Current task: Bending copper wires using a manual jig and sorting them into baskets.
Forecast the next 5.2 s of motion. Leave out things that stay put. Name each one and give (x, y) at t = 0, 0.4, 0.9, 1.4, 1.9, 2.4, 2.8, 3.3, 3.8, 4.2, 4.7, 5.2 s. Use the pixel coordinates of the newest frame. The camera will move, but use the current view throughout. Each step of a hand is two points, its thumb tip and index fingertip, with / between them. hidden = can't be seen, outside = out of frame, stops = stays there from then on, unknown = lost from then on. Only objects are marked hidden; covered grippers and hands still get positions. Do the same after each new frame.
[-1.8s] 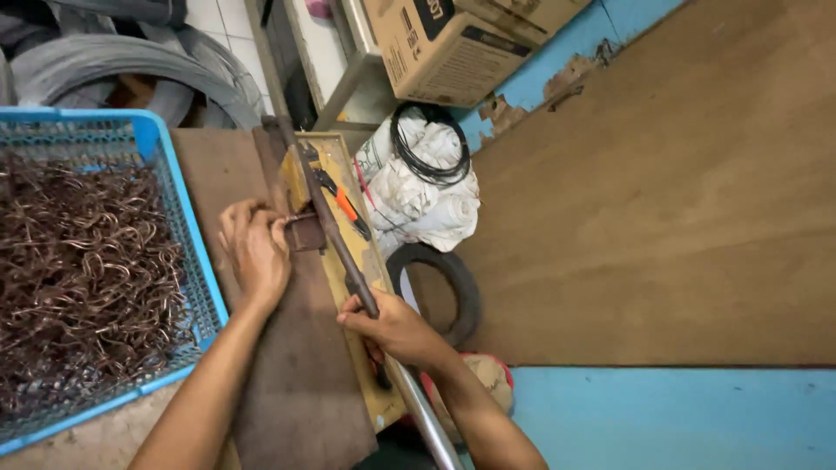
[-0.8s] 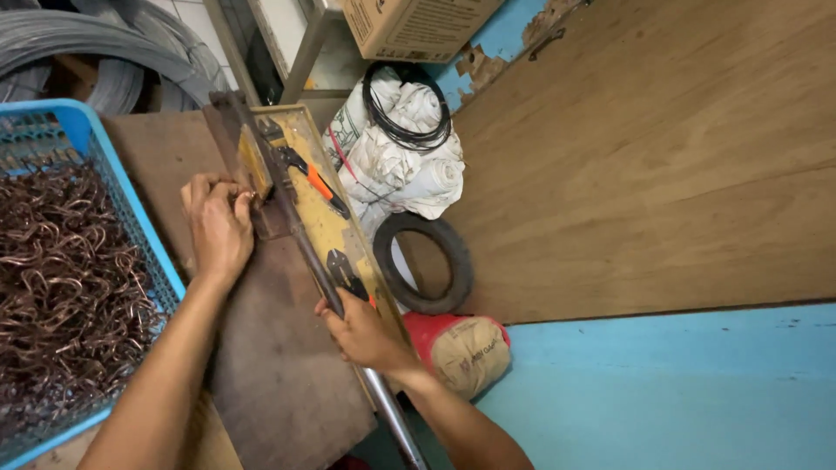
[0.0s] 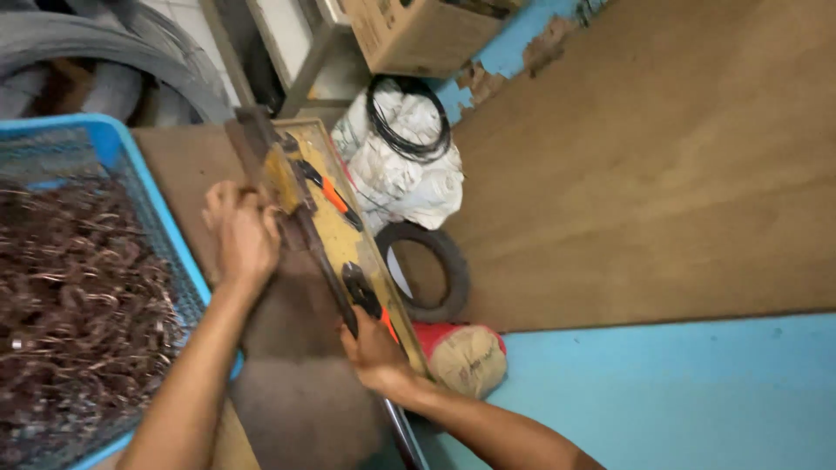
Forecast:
metal lever of bending jig: (338, 298) (335, 296) (336, 286) (334, 294) (340, 291) (338, 289) (362, 298) (349, 307) stops
copper wire piece: hidden hidden hidden hidden hidden hidden (299, 239) (236, 278) hidden hidden hidden hidden
left hand: (270, 211)/(266, 209) (272, 208)/(265, 201) (272, 203)/(268, 198) (265, 213)/(261, 204) (278, 210)/(274, 211) (284, 209)/(278, 207) (287, 244)/(277, 250) (230, 295)/(219, 295) (158, 346)/(142, 347) outside outside outside
right hand: (346, 332)/(342, 328) (341, 330)/(346, 312) (345, 327)/(346, 316) (342, 331)/(341, 312) (345, 332)/(353, 323) (341, 325)/(340, 319) (362, 321)/(360, 323) (344, 344)/(345, 337) (261, 354)/(249, 317) (88, 431)/(44, 390) outside outside

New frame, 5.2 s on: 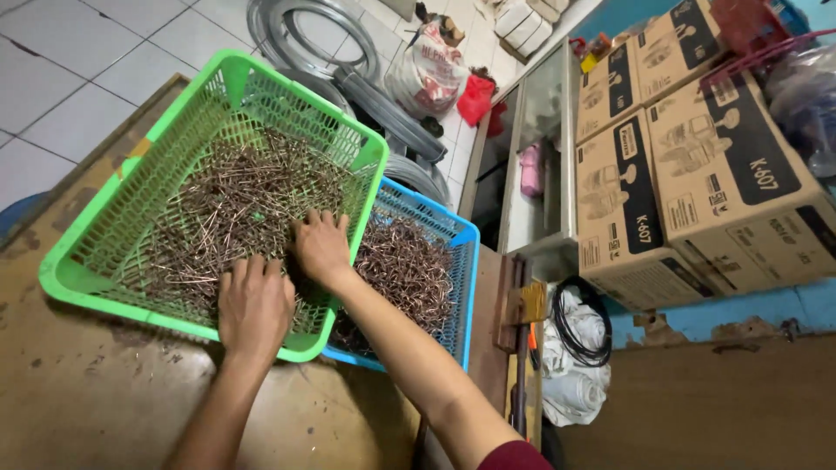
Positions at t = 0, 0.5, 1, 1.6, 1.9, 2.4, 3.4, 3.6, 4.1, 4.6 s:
metal lever of bending jig: (521, 376) (521, 376) (521, 376) (521, 376) (521, 376) (521, 376) (524, 399) (536, 397) (563, 402) (558, 397)
copper wire piece: hidden hidden hidden (419, 330) (470, 358) (516, 363) (518, 332) (526, 332) (526, 326) (527, 322)
left hand: (281, 280)/(274, 272) (266, 265)/(266, 255) (274, 262)/(277, 254) (396, 334)/(395, 329) (450, 360)/(452, 356) (504, 363)/(499, 360) (506, 330)/(499, 324) (516, 330)/(509, 323) (521, 324)/(516, 318) (525, 317)/(520, 314)
right hand: (290, 241)/(297, 232) (309, 249)/(318, 255) (325, 264)/(326, 261) (435, 342)/(432, 335) (487, 370)/(483, 365) (524, 372)/(524, 362) (521, 420)/(519, 408) (534, 421)/(520, 422) (555, 421)/(548, 425) (550, 426)/(544, 423)

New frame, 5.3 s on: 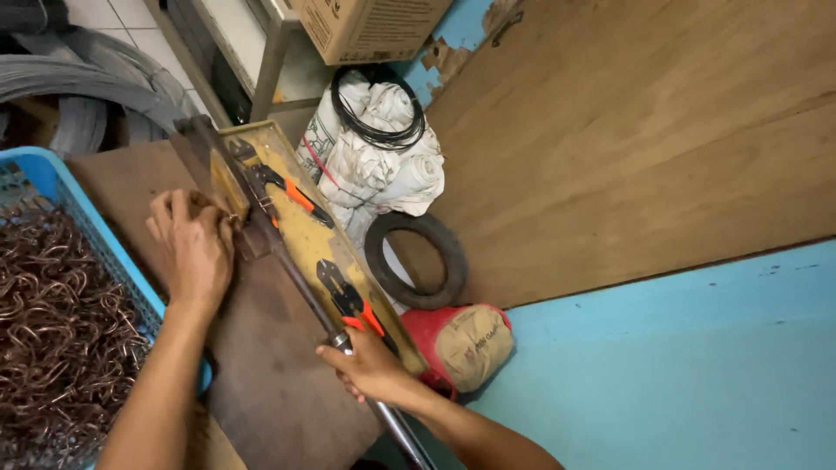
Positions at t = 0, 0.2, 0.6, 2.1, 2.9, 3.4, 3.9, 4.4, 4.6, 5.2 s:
metal lever of bending jig: (303, 290) (302, 289) (303, 286) (299, 280) (306, 289) (306, 304) (307, 320) stops
copper wire piece: (234, 217) (232, 218) (232, 215) hidden (249, 243) (195, 295) (137, 362) (99, 411) hidden hidden
left hand: (227, 218)/(219, 222) (225, 219)/(216, 225) (226, 218)/(219, 224) (229, 215)/(223, 204) (244, 244)/(236, 241) (174, 318)/(165, 314) (119, 391)/(107, 389) (80, 442)/(76, 443) (55, 456)/(22, 448) outside
right hand: (322, 352)/(335, 360) (323, 353)/(337, 359) (322, 352)/(338, 359) (322, 355)/(325, 349) (332, 359)/(343, 365) (326, 369)/(338, 375) (308, 361)/(321, 314) (119, 400)/(96, 389) (117, 386)/(101, 374) outside

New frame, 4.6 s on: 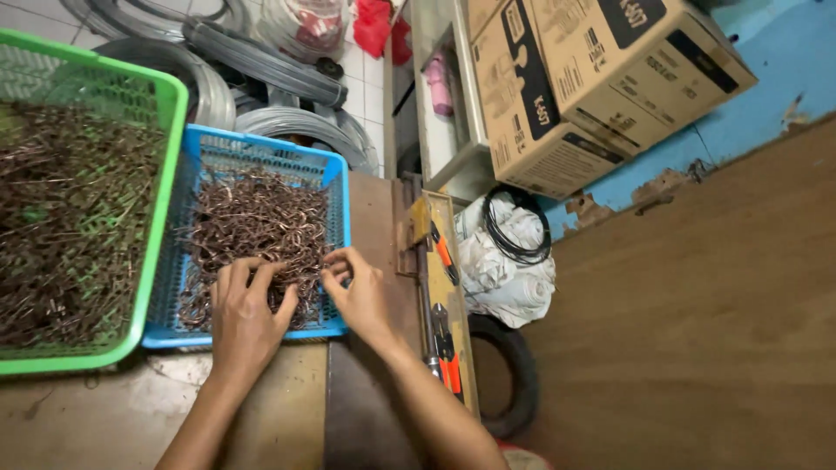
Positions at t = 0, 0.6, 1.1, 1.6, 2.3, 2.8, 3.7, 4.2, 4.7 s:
metal lever of bending jig: (427, 313) (427, 313) (427, 313) (427, 313) (427, 313) (427, 313) (440, 303) (456, 306) (461, 295)
copper wire piece: hidden hidden hidden hidden (207, 284) (355, 290) (414, 258) (413, 245) (420, 242)
left hand: (290, 288)/(283, 273) (114, 307)/(92, 273) (112, 321)/(102, 312) (112, 319)/(106, 303) (183, 297)/(184, 290) (328, 297)/(329, 292) (395, 256)/(391, 249) (395, 245)/(389, 241) (410, 243)/(404, 243)
right hand: (323, 276)/(323, 263) (268, 237)/(265, 211) (147, 280)/(140, 279) (137, 269)/(136, 273) (232, 287)/(229, 277) (370, 313)/(377, 281) (436, 331)/(442, 349) (453, 320)/(463, 339) (462, 316)/(469, 332)

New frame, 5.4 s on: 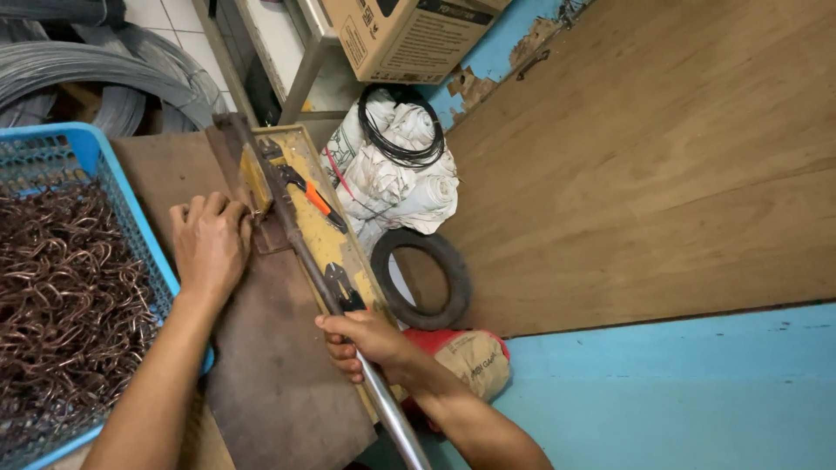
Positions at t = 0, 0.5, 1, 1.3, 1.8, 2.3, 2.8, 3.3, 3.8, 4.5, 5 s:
left hand: (246, 219)/(240, 220) (251, 207)/(245, 201) (249, 212)/(244, 196) (245, 212)/(243, 191) (242, 209)/(239, 192) (246, 208)/(243, 202) (250, 207)/(247, 199) (256, 194)/(251, 201) (250, 221)/(247, 227) (244, 224)/(236, 228) (255, 220)/(253, 227)
right hand: (323, 320)/(339, 335) (320, 324)/(333, 346) (313, 332)/(325, 346) (311, 332)/(322, 345) (309, 328)/(320, 348) (318, 337)/(328, 354) (321, 335)/(327, 349) (330, 324)/(344, 343) (329, 318)/(340, 344) stops

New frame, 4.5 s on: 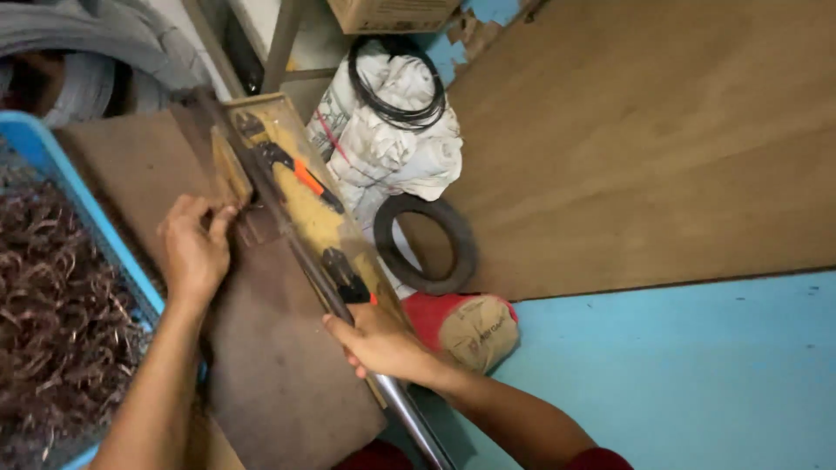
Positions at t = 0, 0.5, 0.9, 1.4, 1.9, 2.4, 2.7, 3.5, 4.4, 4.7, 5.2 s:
metal lever of bending jig: (315, 272) (320, 280) (319, 281) (309, 294) (308, 313) stops
copper wire piece: (244, 208) (260, 219) (272, 228) (218, 255) (205, 295) (31, 354) hidden hidden hidden hidden hidden
left hand: (235, 213)/(226, 217) (248, 210)/(246, 217) (267, 235)/(267, 236) (193, 270)/(187, 276) (178, 315)/(168, 318) (16, 386)/outside outside outside outside outside outside
right hand: (330, 322)/(341, 348) (332, 327)/(341, 353) (327, 326)/(342, 351) (316, 337)/(329, 358) (286, 331)/(281, 280) (83, 351)/(52, 350) outside outside outside outside (17, 346)/(7, 330)

